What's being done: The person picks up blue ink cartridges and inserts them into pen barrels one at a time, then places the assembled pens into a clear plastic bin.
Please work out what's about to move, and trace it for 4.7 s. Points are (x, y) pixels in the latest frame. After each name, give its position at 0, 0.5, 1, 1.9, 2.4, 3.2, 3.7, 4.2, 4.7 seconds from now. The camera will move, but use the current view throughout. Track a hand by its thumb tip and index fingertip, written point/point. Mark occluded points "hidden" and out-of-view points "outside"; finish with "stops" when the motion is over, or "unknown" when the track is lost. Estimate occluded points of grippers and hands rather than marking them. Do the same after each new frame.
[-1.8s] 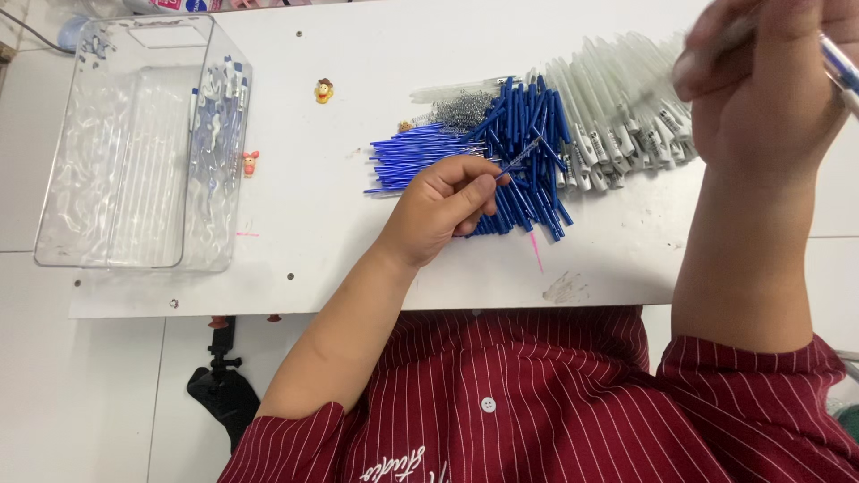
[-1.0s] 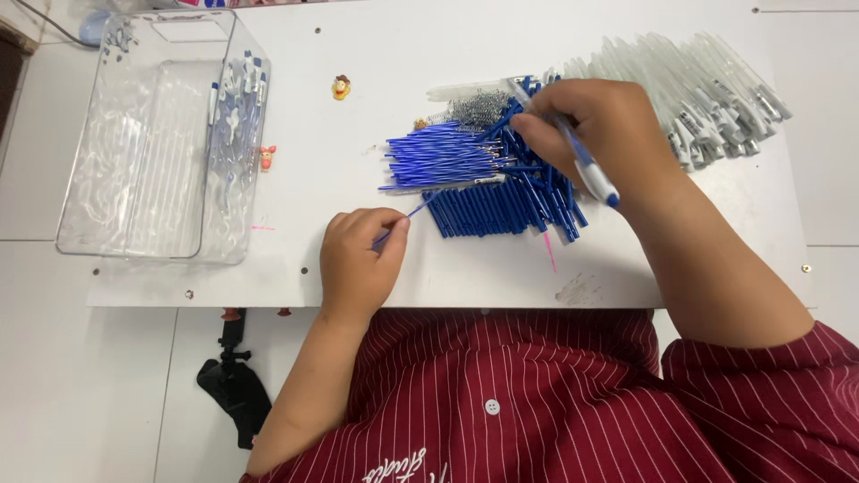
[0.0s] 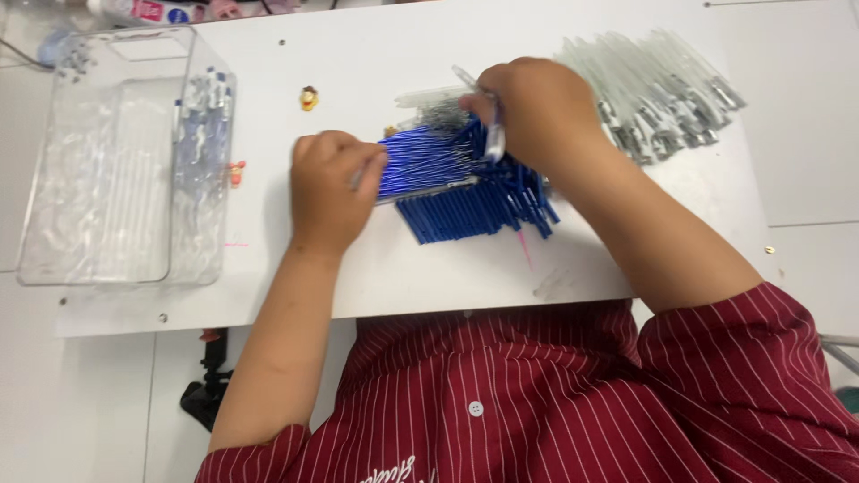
blue and white click pen: (490, 121) (738, 20) (725, 48) (785, 53) (819, 56) (762, 68) (743, 79) (729, 87) (733, 83)
clear pen with white clip: hidden hidden hidden hidden (162, 162) (72, 122) (246, 144) (263, 152) (270, 154)
left hand: (382, 154)/(382, 151) (350, 145)/(351, 143) (347, 143)/(348, 142) (215, 157)/(174, 153) (213, 174)/(154, 172) (100, 121)/(96, 128) (263, 149)/(271, 153) (282, 156)/(276, 187) (287, 159)/(272, 196)
right hand: (471, 96)/(501, 120) (703, 12)/(720, 1) (683, 35)/(688, 35) (740, 22)/(738, 30) (772, 29)/(753, 49) (727, 46)/(722, 57) (713, 65)/(710, 67) (699, 74)/(699, 72) (700, 74)/(701, 73)

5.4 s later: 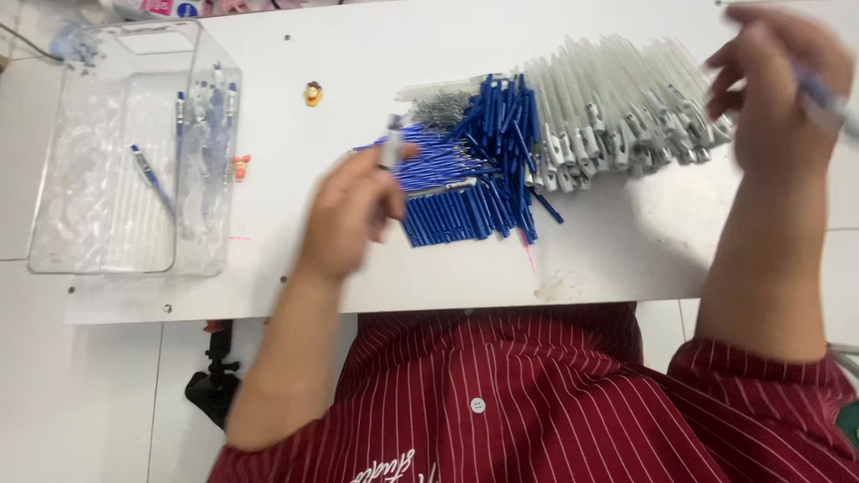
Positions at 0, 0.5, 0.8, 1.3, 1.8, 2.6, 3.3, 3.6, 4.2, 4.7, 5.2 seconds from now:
blue and white click pen: (821, 97) (621, 224) (610, 239) (603, 234) (604, 219) (616, 235) (574, 267) (564, 276) (598, 225) (585, 280) (578, 279)
clear pen with white clip: (387, 161) (467, 231) (465, 243) (472, 238) (477, 265) (468, 252) (462, 245) (459, 242) (477, 264) (463, 251) (466, 252)
left hand: (383, 179)/(415, 153) (464, 205)/(493, 188) (467, 213)/(502, 206) (471, 225)/(503, 189) (483, 248)/(515, 204) (469, 238)/(502, 182) (461, 225)/(479, 174) (459, 220)/(470, 170) (486, 239)/(519, 204) (465, 225)/(492, 181) (466, 230)/(485, 184)
right hand: (748, 37)/(724, 18) (542, 194)/(541, 179) (532, 219)/(527, 197) (524, 216)/(516, 198) (517, 192)/(504, 201) (565, 188)/(522, 179) (495, 242)/(484, 238) (486, 237)/(473, 235) (527, 186)/(511, 196) (502, 257)/(489, 238) (494, 246)/(480, 241)

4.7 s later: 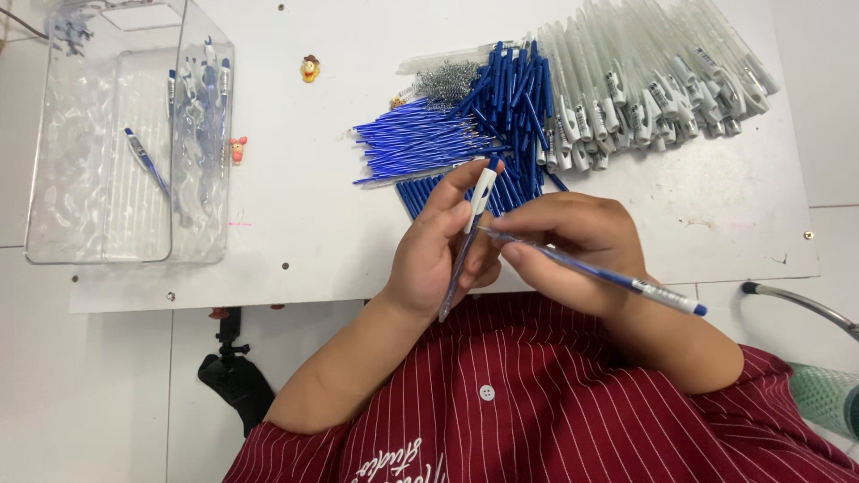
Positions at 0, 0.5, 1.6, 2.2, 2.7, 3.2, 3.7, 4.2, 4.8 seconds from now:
blue and white click pen: (597, 271) (590, 270) (640, 237) (586, 267) (586, 249) (581, 260) (572, 279) (679, 184) (539, 71)
clear pen with white clip: (467, 239) (470, 240) (470, 244) (471, 250) (467, 248) (468, 245) (470, 249) (482, 251) (450, 242)
dark blue pen plunger: hidden hidden (509, 154) (505, 164) (492, 157) (492, 154) (492, 158) (554, 155) hidden
left hand: (469, 211)/(497, 163) (470, 217)/(490, 167) (474, 216)/(507, 171) (475, 227)/(502, 170) (468, 218)/(494, 169) (470, 217)/(490, 164) (473, 223)/(493, 166) (488, 236)/(520, 189) (442, 201)/(459, 171)
right hand: (508, 247)/(494, 226) (500, 234)/(484, 229) (583, 187)/(520, 177) (516, 216)/(488, 203) (515, 214)/(505, 190) (515, 206)/(496, 199) (507, 216)/(488, 209) (585, 120)/(572, 124) (524, 50)/(548, 58)

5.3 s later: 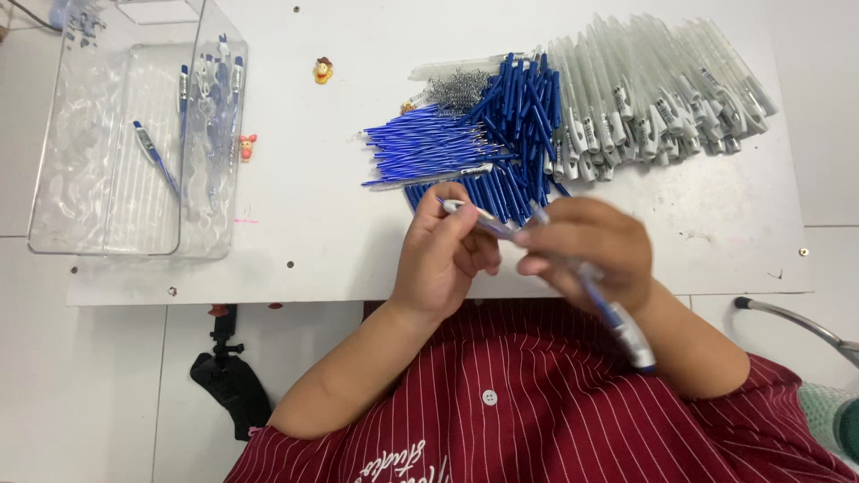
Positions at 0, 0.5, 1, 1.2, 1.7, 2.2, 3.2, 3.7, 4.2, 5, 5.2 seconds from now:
blue and white click pen: (600, 298) (734, 197) (662, 169) (638, 204) (616, 250) (683, 211) (713, 6) (724, 19) (723, 77) (721, 220) (616, 229)
clear pen with white clip: (497, 227) (617, 147) (599, 75) (571, 128) (562, 169) (634, 138) hidden hidden hidden hidden hidden
thin blue ink refill: hidden (509, 224) (468, 189) (444, 187) (478, 247) (420, 91) hidden hidden hidden hidden hidden
clear pen with white clip: (157, 158) (157, 158) (157, 158) (157, 158) (157, 158) (157, 158) (157, 158) (157, 158) (163, 140) (449, 125) (478, 182)
left hand: (468, 207)/(464, 201) (497, 236)/(517, 230) (465, 196)/(476, 182) (442, 199)/(449, 184) (471, 256)/(464, 259) (425, 96)/(423, 103) (395, 132)/(402, 130) (298, 109)/(313, 111) (171, 169)/(141, 189) (429, 155)/(455, 122) (479, 178)/(503, 147)
right hand: (517, 264)/(515, 243) (629, 136)/(612, 136) (571, 81)/(584, 98) (554, 129)/(572, 132) (556, 184)/(570, 182) (620, 141)/(637, 152) (679, 21)/(721, 44) (687, 15)/(732, 53) (800, 34)/(799, 54) (627, 137)/(590, 138) (527, 194)/(528, 162)

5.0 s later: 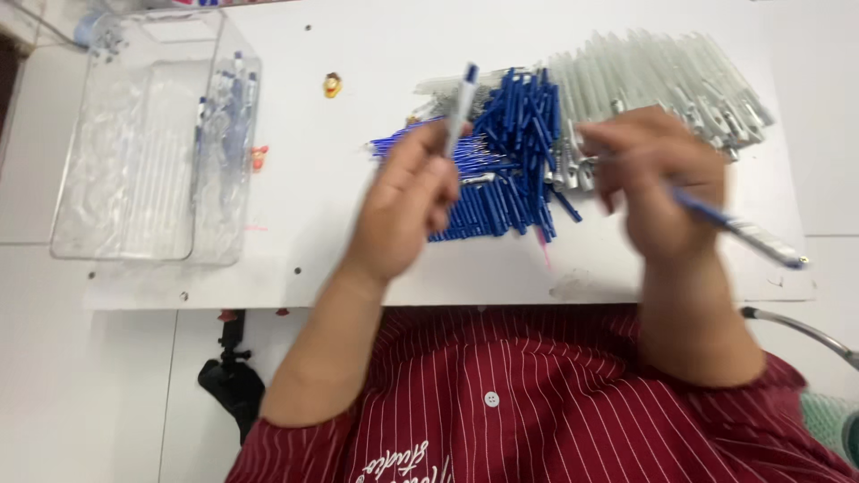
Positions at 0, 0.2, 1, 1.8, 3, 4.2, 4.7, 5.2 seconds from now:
blue and white click pen: (718, 219) (616, 229) (617, 212) (663, 200) (668, 70) (607, 265) (789, 161) (588, 152)
clear pen with white clip: (454, 131) (483, 186) (494, 208) (473, 238) (452, 229) (510, 212) (671, 88) (514, 92)
dark blue pen plunger: hidden hidden hidden (524, 151) (560, 90) (532, 41) stops
thin blue ink refill: hidden hidden hidden hidden hidden hidden (498, 190) (433, 174)
left hand: (435, 160)/(459, 128) (484, 182)/(506, 152) (501, 220)/(508, 179) (487, 245)/(515, 168) (468, 223)/(476, 155) (448, 191)/(451, 194) (468, 212)/(481, 205) (426, 178)/(435, 170)
right hand: (625, 141)/(590, 143) (529, 196)/(530, 165) (525, 190)/(514, 185) (594, 161)/(550, 143) (569, 58)/(559, 69) (517, 219)/(512, 203) (698, 61)/(665, 76) (512, 126)/(508, 111)

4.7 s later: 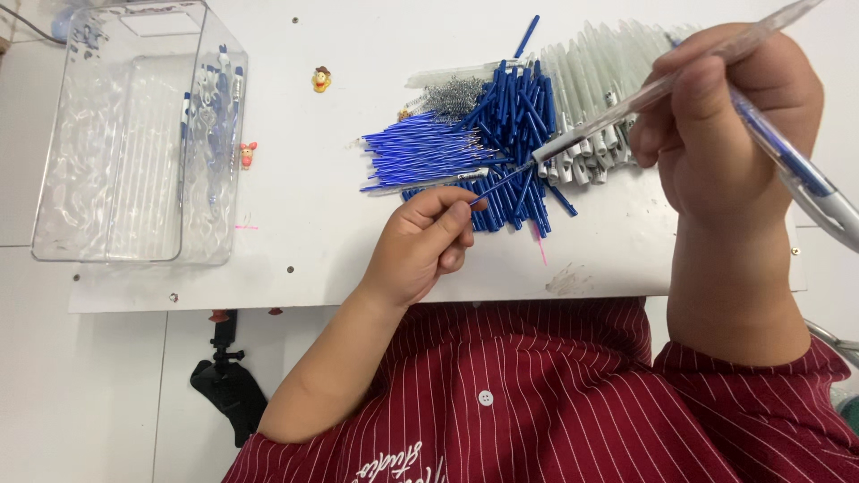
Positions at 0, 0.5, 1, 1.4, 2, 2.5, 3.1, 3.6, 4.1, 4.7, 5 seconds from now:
blue and white click pen: (789, 158) (586, 149) (466, 118) (468, 125) (686, 61) (752, 52) (781, 113) (815, 183) (613, 208) (593, 214) (632, 186)
clear pen with white clip: (671, 83) (511, 87) (429, 75) hidden hidden hidden hidden hidden hidden hidden hidden
thin blue ink refill: (494, 186) (428, 170) (393, 165) hidden hidden hidden hidden hidden hidden hidden hidden
clear pen with white clip: hidden hidden hidden hidden hidden hidden hidden (337, 102) (479, 170) (489, 185) (497, 202)
left hand: (464, 209)/(477, 203) (421, 175)/(430, 167) (399, 160)/(405, 154) (401, 165)/(403, 153) (388, 162)/(392, 158) (287, 146)/(291, 138) (155, 184)/(173, 194) (357, 163)/(356, 141) (474, 186)/(484, 162) (486, 191)/(510, 188) (493, 205)/(511, 195)
right hand: (698, 56)/(664, 71) (509, 122)/(504, 107) (488, 97)/(466, 106) (463, 94)/(482, 98) (707, 65)/(682, 70) (709, 30)/(720, 39) (808, 33)/(798, 49) (748, 94)/(711, 74) (528, 177)/(530, 151) (504, 189)/(503, 175) (553, 167)/(525, 160)

